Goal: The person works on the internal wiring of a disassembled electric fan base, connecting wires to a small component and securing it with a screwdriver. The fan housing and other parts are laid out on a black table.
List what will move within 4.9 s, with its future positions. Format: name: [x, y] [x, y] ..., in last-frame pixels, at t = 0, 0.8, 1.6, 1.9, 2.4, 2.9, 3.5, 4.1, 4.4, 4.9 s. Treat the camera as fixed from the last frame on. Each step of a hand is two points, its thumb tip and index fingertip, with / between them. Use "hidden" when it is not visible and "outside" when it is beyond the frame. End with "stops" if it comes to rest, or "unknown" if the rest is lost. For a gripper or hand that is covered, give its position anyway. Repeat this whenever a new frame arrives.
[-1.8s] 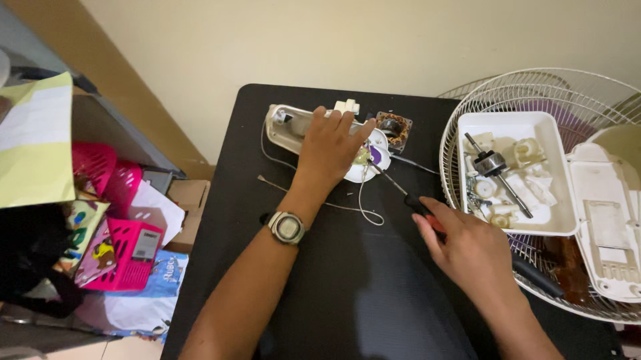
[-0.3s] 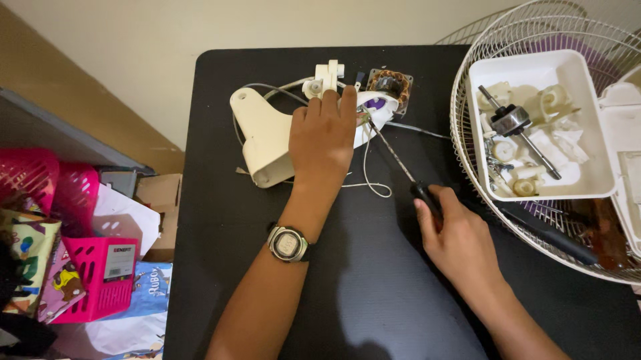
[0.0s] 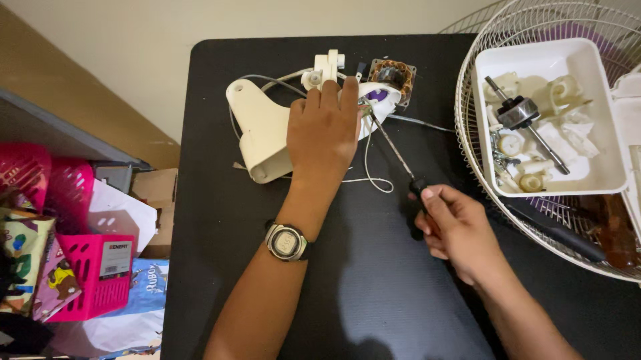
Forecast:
screwdriver with black and red handle: [417, 184] [414, 181] [410, 180] [410, 181] [407, 174] [408, 170] [405, 170] [406, 175] stops
right hand: [426, 196]/[414, 204] [411, 189]/[411, 181] [401, 171]/[402, 166] [416, 165]/[393, 175] [405, 163]/[397, 172] [394, 148]/[400, 158] [383, 142]/[392, 141] [385, 139]/[379, 154] [385, 136]/[392, 138] [380, 131]/[374, 148]

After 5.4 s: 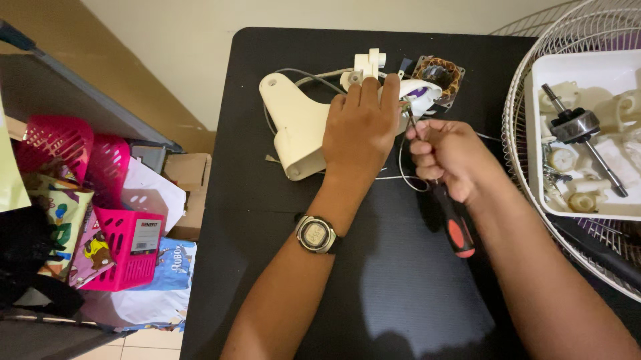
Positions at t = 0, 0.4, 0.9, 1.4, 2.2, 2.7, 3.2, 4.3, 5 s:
left hand: [397, 102]/[389, 78] [399, 103]/[388, 77] [397, 103]/[388, 76] [397, 105]/[387, 75] [397, 104]/[386, 74] [398, 107]/[388, 76] [399, 107]/[389, 74] [389, 106]/[387, 77] [381, 108]/[389, 79]
right hand: [415, 126]/[409, 137] [409, 132]/[413, 138] [414, 129]/[405, 141] [418, 125]/[406, 133] [413, 126]/[415, 126] [413, 126]/[407, 134] [410, 157]/[432, 148] [422, 156]/[424, 151] [417, 155]/[404, 165]

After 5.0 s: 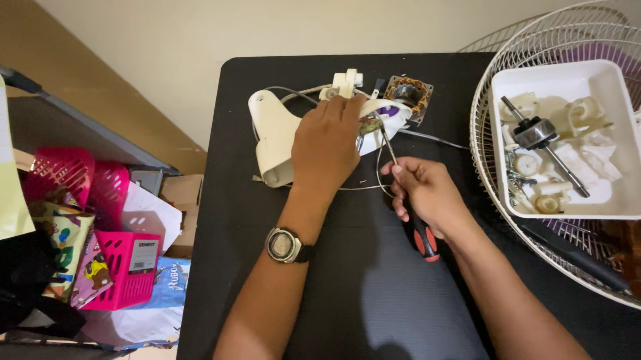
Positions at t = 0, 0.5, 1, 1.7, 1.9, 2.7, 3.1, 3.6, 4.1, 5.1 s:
white plastic fan base housing: [320, 135] [317, 135] [318, 135] [318, 135] [320, 131] [317, 132] [320, 135] [314, 132] [306, 136] [328, 111]
screwdriver with black and red handle: [407, 191] [417, 187] [408, 192] [410, 193] [410, 199] [398, 196] [413, 187] [427, 143] [415, 163] [414, 174]
left hand: [355, 124]/[360, 97] [354, 125]/[359, 98] [364, 124]/[357, 97] [361, 125]/[359, 98] [360, 126]/[360, 98] [354, 125]/[358, 96] [357, 128]/[360, 101] [354, 131]/[361, 104] [342, 157]/[344, 131] [349, 195]/[334, 161]
right hand: [393, 165]/[383, 176] [408, 160]/[393, 163] [399, 162]/[378, 165] [398, 163]/[387, 170] [397, 182]/[381, 176] [387, 182]/[381, 166] [395, 172]/[397, 163] [396, 134]/[403, 100] [387, 140]/[390, 137] [383, 157]/[388, 173]

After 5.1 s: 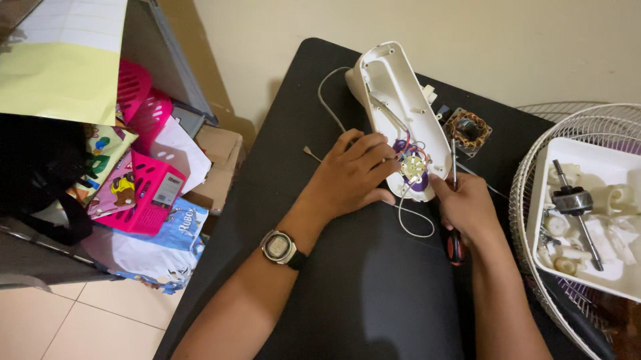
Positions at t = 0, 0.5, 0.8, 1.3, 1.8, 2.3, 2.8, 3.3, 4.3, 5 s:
white plastic fan base housing: [401, 118] [394, 126] stops
left hand: [397, 201]/[397, 164] [391, 191]/[393, 168] [400, 184]/[397, 157] [398, 178]/[403, 146] [397, 165]/[400, 149] [400, 161]/[399, 154] [402, 164]/[400, 154] [400, 164]/[403, 151] [396, 165]/[405, 161] [404, 164]/[403, 159]

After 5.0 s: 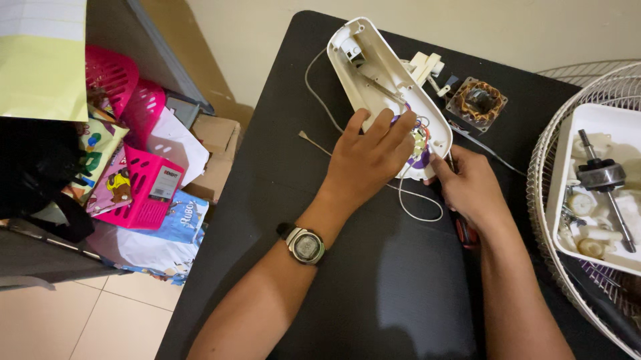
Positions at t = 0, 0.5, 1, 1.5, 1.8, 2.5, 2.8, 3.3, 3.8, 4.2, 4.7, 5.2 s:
white plastic fan base housing: [388, 98] [383, 97] [386, 99] [380, 101] [383, 101] [403, 87] [401, 87] [395, 95] [400, 96] [404, 94] stops
screwdriver with black and red handle: [458, 185] [456, 184] [456, 184] [454, 182] [454, 182] [458, 181] [458, 183] [458, 183] [479, 155] [477, 146] [467, 154] [468, 157]
left hand: [403, 143]/[403, 137] [402, 141]/[406, 132] [400, 140]/[398, 138] [400, 136]/[402, 129] [398, 140]/[405, 130] [404, 158]/[414, 147] [401, 162]/[407, 153] [388, 162]/[404, 146] [391, 159]/[403, 150] [390, 157]/[402, 150] [399, 159]/[410, 150] [393, 161]/[410, 147]
right hand: [433, 157]/[426, 164] [428, 156]/[421, 164] [429, 159]/[424, 165] [428, 159]/[425, 167] [428, 161]/[421, 167] [435, 156]/[430, 169] [432, 154]/[429, 172] [435, 155]/[430, 163] [437, 134]/[471, 114] [434, 136]/[456, 125] [430, 137]/[442, 129] [430, 134]/[443, 132]

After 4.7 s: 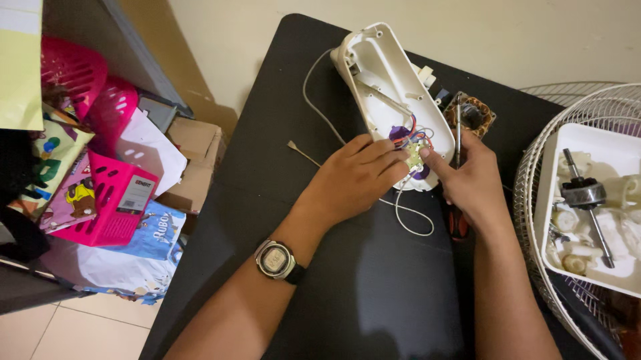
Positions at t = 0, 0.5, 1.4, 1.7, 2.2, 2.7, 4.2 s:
white plastic fan base housing: [395, 106] [395, 105] [385, 110] [387, 110] [388, 112] [386, 111] [383, 116]
left hand: [392, 174]/[403, 165] [385, 175]/[403, 162] [404, 159]/[404, 152] [403, 161]/[405, 155] [403, 156]/[405, 150] [399, 163]/[409, 157] [398, 157]/[407, 148]

